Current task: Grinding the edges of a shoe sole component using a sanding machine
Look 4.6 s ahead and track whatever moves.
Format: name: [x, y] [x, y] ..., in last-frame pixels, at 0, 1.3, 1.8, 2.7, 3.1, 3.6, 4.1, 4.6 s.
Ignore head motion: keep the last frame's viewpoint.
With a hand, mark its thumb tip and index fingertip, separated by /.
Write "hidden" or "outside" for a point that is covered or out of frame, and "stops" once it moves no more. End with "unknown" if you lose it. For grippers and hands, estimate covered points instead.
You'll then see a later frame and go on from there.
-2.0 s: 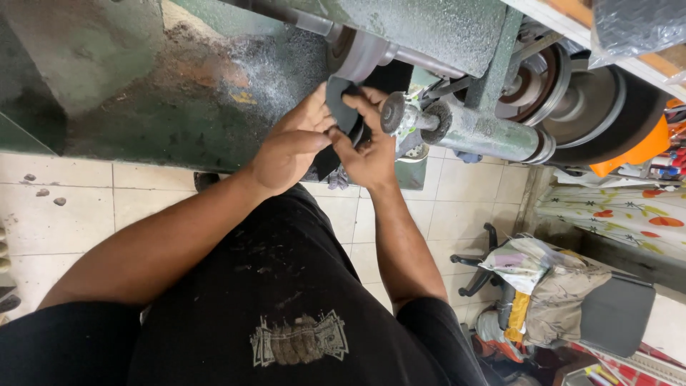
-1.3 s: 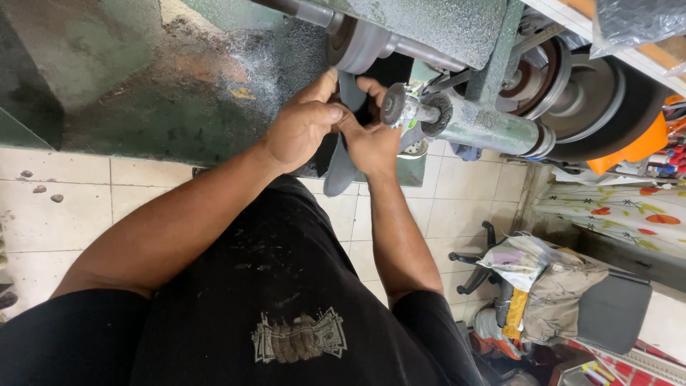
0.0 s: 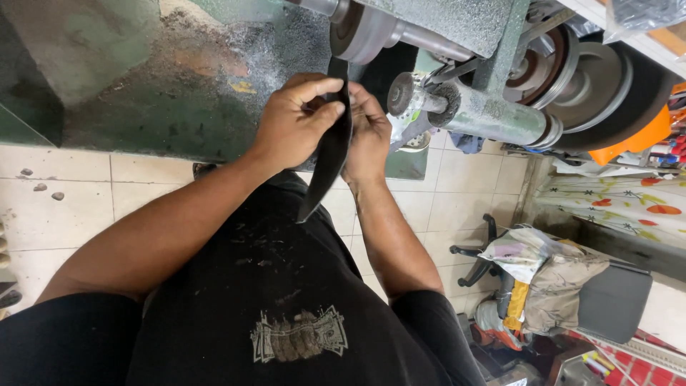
dark grey shoe sole: [334, 142] [288, 145] [329, 117] [334, 91] [344, 109] [324, 123] [331, 133] [332, 134]
left hand: [339, 106]/[340, 81] [286, 123]/[284, 97] [321, 115]/[326, 100] [330, 73]/[331, 56] [336, 96]/[340, 73] [332, 68]/[330, 50] [338, 101]/[341, 73] [334, 61]/[344, 63]
right hand: [355, 93]/[345, 81] [326, 140]/[337, 122] [335, 114]/[331, 98] [345, 76]/[341, 64] [352, 98]/[354, 71] [342, 73]/[330, 69] [352, 105]/[354, 78] [344, 68]/[329, 75]

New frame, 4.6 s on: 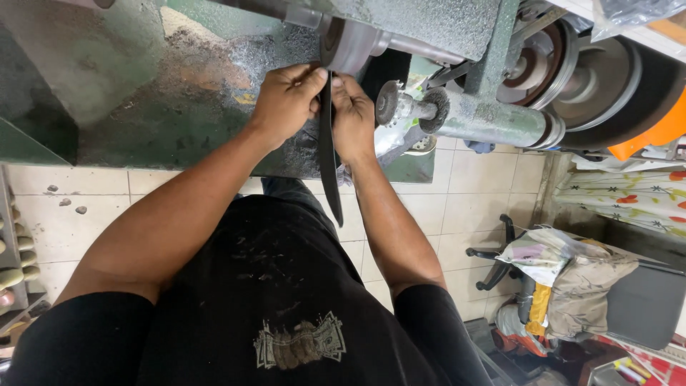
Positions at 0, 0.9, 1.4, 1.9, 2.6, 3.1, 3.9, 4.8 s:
dark grey shoe sole: [327, 145] [333, 156] [328, 116] [313, 152] [326, 119] [334, 111] [332, 105] [325, 107]
left hand: [325, 74]/[336, 74] [332, 107]/[334, 89] [332, 68]/[333, 56] [320, 117]/[324, 107] [327, 99]/[326, 86] [332, 95]/[338, 74] [324, 94]/[329, 77] [320, 88]/[323, 74]
right hand: [335, 79]/[321, 87] [342, 109]/[335, 94] [339, 78]/[332, 72] [334, 125]/[342, 110] [338, 103]/[337, 91] [346, 103]/[343, 83] [341, 103]/[336, 83] [335, 96]/[330, 80]

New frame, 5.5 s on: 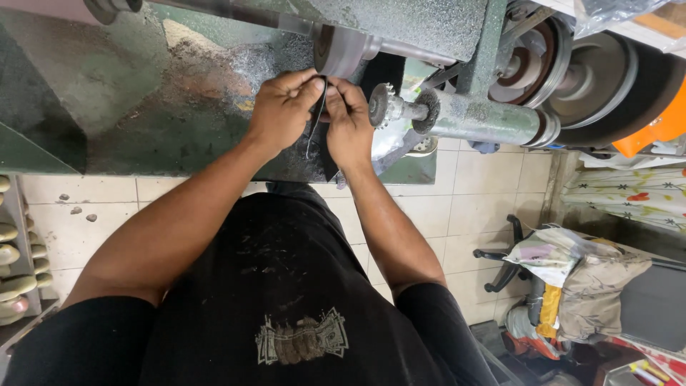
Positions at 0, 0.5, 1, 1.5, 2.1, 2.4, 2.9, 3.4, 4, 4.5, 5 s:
dark grey shoe sole: [319, 110] [324, 124] [310, 132] [318, 155] [316, 152] [316, 143] [318, 157] [312, 133] [322, 144] [325, 123] [316, 142]
left hand: [320, 84]/[318, 69] [320, 109]/[325, 89] [319, 81]/[331, 76] [293, 116]/[298, 122] [315, 118]/[319, 100] [315, 94]/[318, 76] [312, 122]/[319, 97] [305, 76]/[308, 66] [312, 103]/[321, 89] [311, 81]/[324, 74] [315, 120]/[318, 112]
right hand: [332, 90]/[325, 79] [332, 116]/[331, 94] [327, 93]/[319, 81] [325, 153]/[338, 137] [331, 111]/[326, 98] [326, 90]/[318, 86] [335, 110]/[325, 100] [328, 78]/[326, 85] [327, 112]/[323, 92] [328, 91]/[321, 80] [330, 129]/[327, 111]

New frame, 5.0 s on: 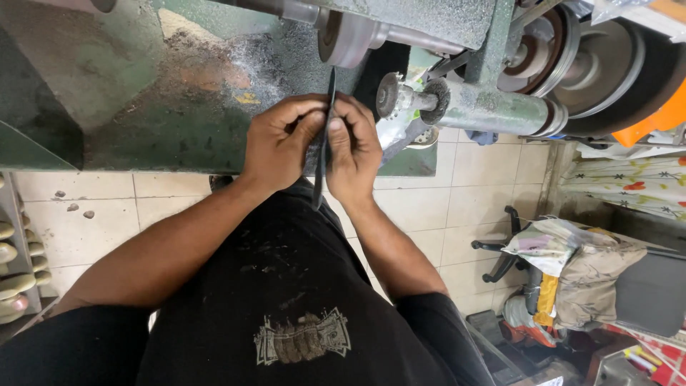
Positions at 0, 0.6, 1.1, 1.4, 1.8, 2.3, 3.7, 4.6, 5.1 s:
dark grey shoe sole: [325, 134] [328, 91] [328, 107] [331, 96] [335, 110] [324, 91] [333, 89] [316, 112] [317, 120]
left hand: [323, 112]/[327, 104] [318, 72]/[320, 56] [323, 106]/[330, 84] [323, 89]/[330, 71] [328, 128]/[332, 100] [311, 82]/[317, 72] [325, 99]/[329, 82] [319, 86]/[322, 69] [320, 91]/[326, 71]
right hand: [339, 121]/[336, 103] [334, 71]/[328, 86] [333, 117]/[332, 96] [336, 96]/[334, 78] [333, 130]/[336, 106] [330, 94]/[328, 80] [335, 102]/[334, 81] [333, 94]/[331, 74] [331, 101]/[332, 77]

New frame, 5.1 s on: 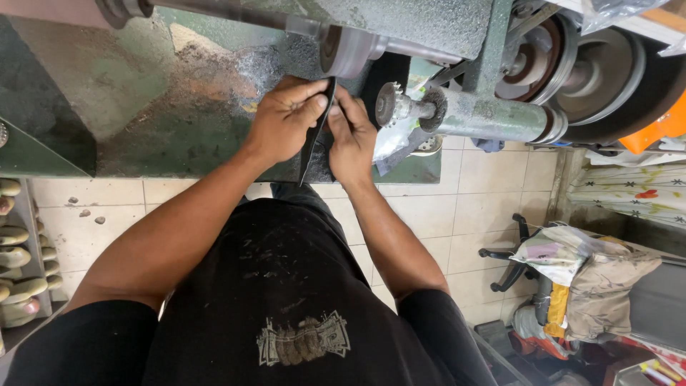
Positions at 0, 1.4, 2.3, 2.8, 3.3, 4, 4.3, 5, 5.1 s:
dark grey shoe sole: [318, 127] [297, 177] [273, 175] [276, 191] [309, 155] [334, 133] [340, 140] [327, 139] [327, 133]
left hand: [322, 98]/[328, 80] [294, 151]/[296, 148] [212, 232]/[219, 247] [254, 179]/[259, 156] [283, 136]/[282, 99] [318, 100]/[327, 81] [336, 115]/[343, 93] [337, 126]/[352, 92] [336, 124]/[355, 84]
right hand: [332, 108]/[333, 85] [302, 167]/[341, 136] [304, 175]/[291, 181] [285, 206]/[300, 163] [322, 150]/[322, 134] [349, 127]/[354, 113] [354, 135]/[362, 117] [349, 114]/[361, 101] [352, 106]/[361, 95]

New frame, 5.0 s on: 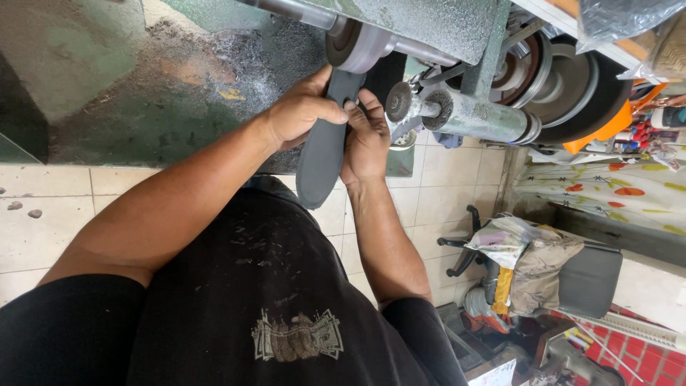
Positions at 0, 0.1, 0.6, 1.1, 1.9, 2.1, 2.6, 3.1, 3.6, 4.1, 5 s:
dark grey shoe sole: [329, 131] [330, 125] [333, 104] [339, 115] [346, 93] [335, 103] [350, 106] [348, 94] [344, 82] [343, 92] [327, 108]
left hand: [345, 118]/[360, 85] [343, 116]/[363, 77] [323, 113]/[331, 86] [341, 136]/[351, 72] [355, 123]/[363, 78] [337, 133]/[344, 73] [346, 144]/[362, 67] [354, 140]/[370, 64] [355, 132]/[367, 68] [346, 147]/[357, 69] [318, 98]/[326, 82]
right hand: [350, 106]/[361, 95] [354, 98]/[362, 88] [356, 76]/[356, 73] [337, 149]/[349, 132] [341, 97]/[353, 89] [337, 120]/[344, 116] [353, 116]/[362, 110] [358, 110]/[356, 95] [349, 97]/[353, 81] [360, 114]/[354, 92] [314, 136]/[334, 103]

